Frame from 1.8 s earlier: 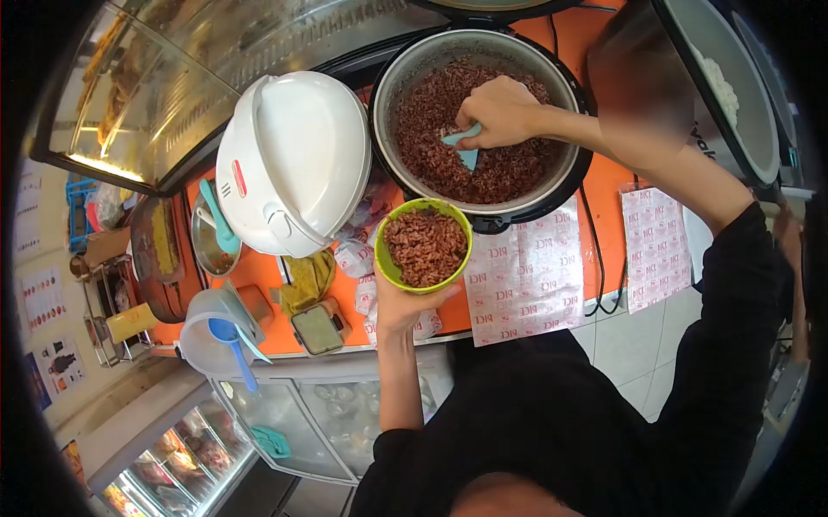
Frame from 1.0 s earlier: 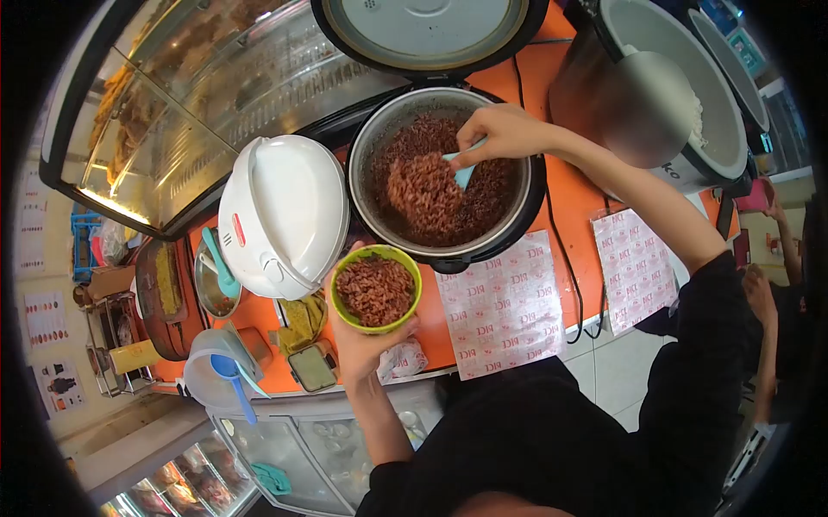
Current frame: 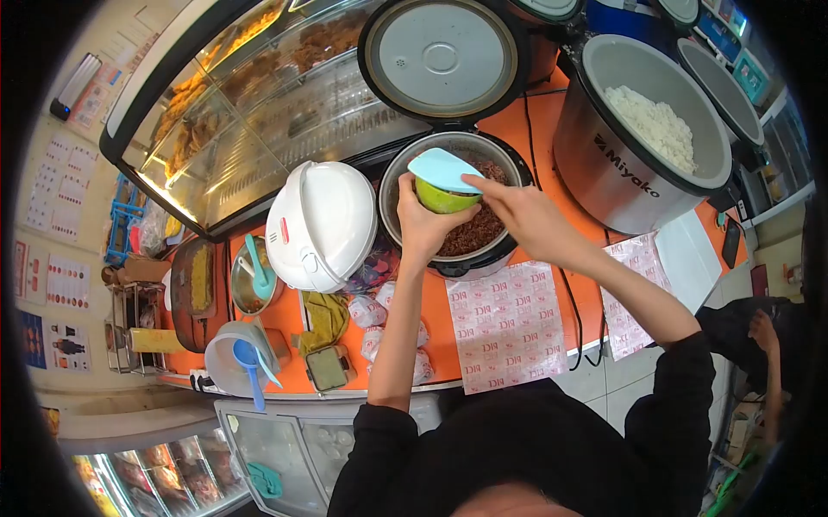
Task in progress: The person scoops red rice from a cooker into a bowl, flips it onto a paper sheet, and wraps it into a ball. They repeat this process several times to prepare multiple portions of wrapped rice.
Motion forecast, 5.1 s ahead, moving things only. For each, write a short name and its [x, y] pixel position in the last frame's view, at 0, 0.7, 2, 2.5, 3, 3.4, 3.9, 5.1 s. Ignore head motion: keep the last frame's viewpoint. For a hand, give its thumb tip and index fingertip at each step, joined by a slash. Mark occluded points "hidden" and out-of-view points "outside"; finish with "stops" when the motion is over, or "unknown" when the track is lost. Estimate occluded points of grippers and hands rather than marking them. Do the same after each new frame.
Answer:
green plastic bowl: [446, 191] [410, 182] [493, 185] [540, 314] [502, 322] [506, 335] [628, 289] hidden
light blue rice paddle: [449, 172] [438, 187] [472, 194] stops
portion of red rice: [421, 166] [407, 168] [494, 185] [534, 317] [525, 325] [518, 331] [511, 337] [511, 337]
left hand: [476, 210]/[430, 170] [448, 196]/[402, 169] [422, 177]/[403, 172] [490, 345]/[477, 299] unknown
right hand: [492, 195]/[472, 175] [486, 207]/[466, 184] [515, 159]/[474, 170] [538, 300]/[527, 290] [496, 340]/[494, 320] [504, 349]/[503, 326] [608, 289]/[622, 271] [509, 292]/[517, 274]

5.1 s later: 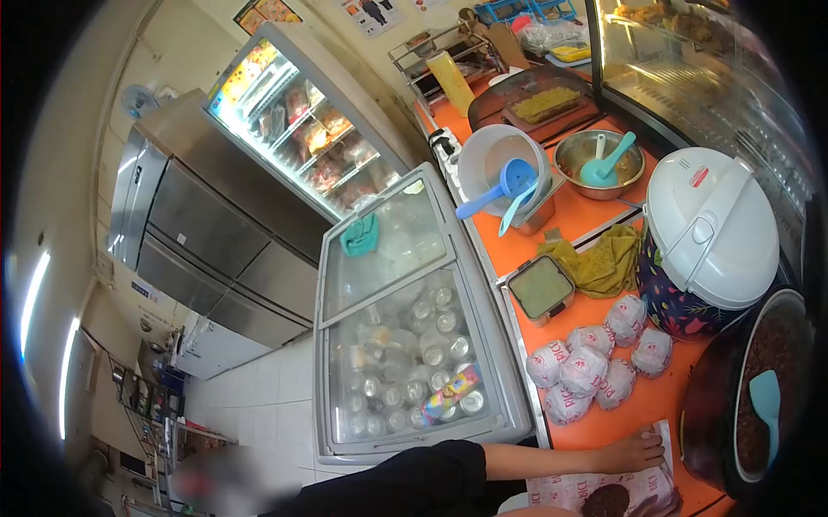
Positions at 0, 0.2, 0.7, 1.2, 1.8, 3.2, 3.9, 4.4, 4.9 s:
pink printed wrapping paper: [605, 491] [605, 491] [605, 491] [607, 500] [596, 503] [589, 514] [605, 497] [616, 495] outside
left hand: [649, 462]/[655, 456] [650, 462]/[658, 456] [644, 466]/[658, 462] [620, 479]/[633, 483] [623, 450]/[640, 443] outside [593, 481]/[610, 481] [607, 482]/[623, 478] outside/[619, 515]
right hand: [663, 490]/[680, 491] [663, 488]/[682, 488] [658, 490]/[681, 493] [617, 498]/[628, 496] [557, 511]/[597, 504] outside outside outside/[656, 509] outside

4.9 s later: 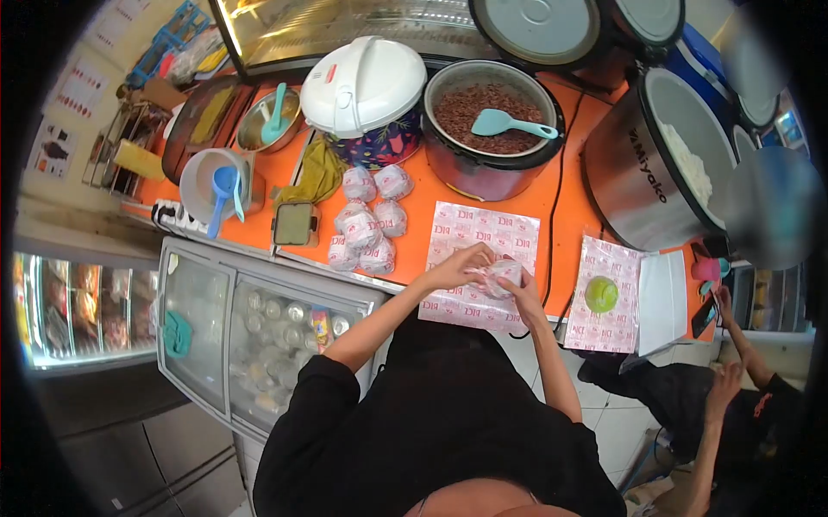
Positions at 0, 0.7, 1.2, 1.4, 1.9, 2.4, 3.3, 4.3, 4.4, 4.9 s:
green plastic bowl: [600, 295] [600, 295] [600, 295] [600, 295] [607, 282] [493, 280] [516, 272] [408, 262] [421, 256] [438, 211]
light blue rice paddle: [507, 124] [507, 124] [507, 124] [507, 124] [507, 124] [507, 124] [507, 124] [507, 124] [507, 124] [491, 109]
pink printed wrapping paper: [501, 275] [366, 191] stops
left hand: [479, 280]/[490, 258] [359, 217]/[338, 195] [367, 234]/[356, 210] [396, 241]/[380, 210] [503, 281]/[507, 248] unknown
right hand: [499, 279]/[505, 256] [372, 174]/[387, 178] [415, 202]/[436, 184] [553, 266]/[574, 240] [592, 294]/[626, 270] [489, 295]/[529, 260] [488, 296]/[538, 258] [531, 118]/[537, 105] [529, 125]/[532, 103] unknown

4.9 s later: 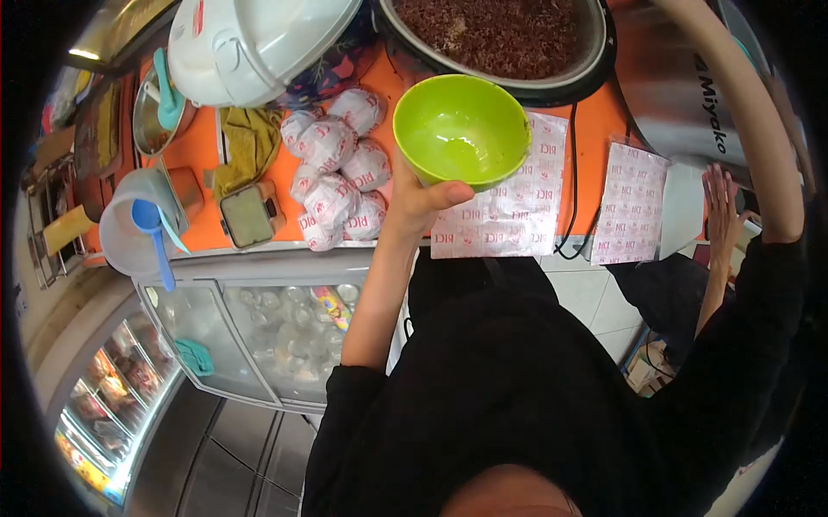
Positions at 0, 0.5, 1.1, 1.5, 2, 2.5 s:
green plastic bowl: [442, 196] [466, 112] [474, 124] [473, 115] [479, 117] [481, 117]
light blue rice paddle: outside outside outside outside outside [473, 20]

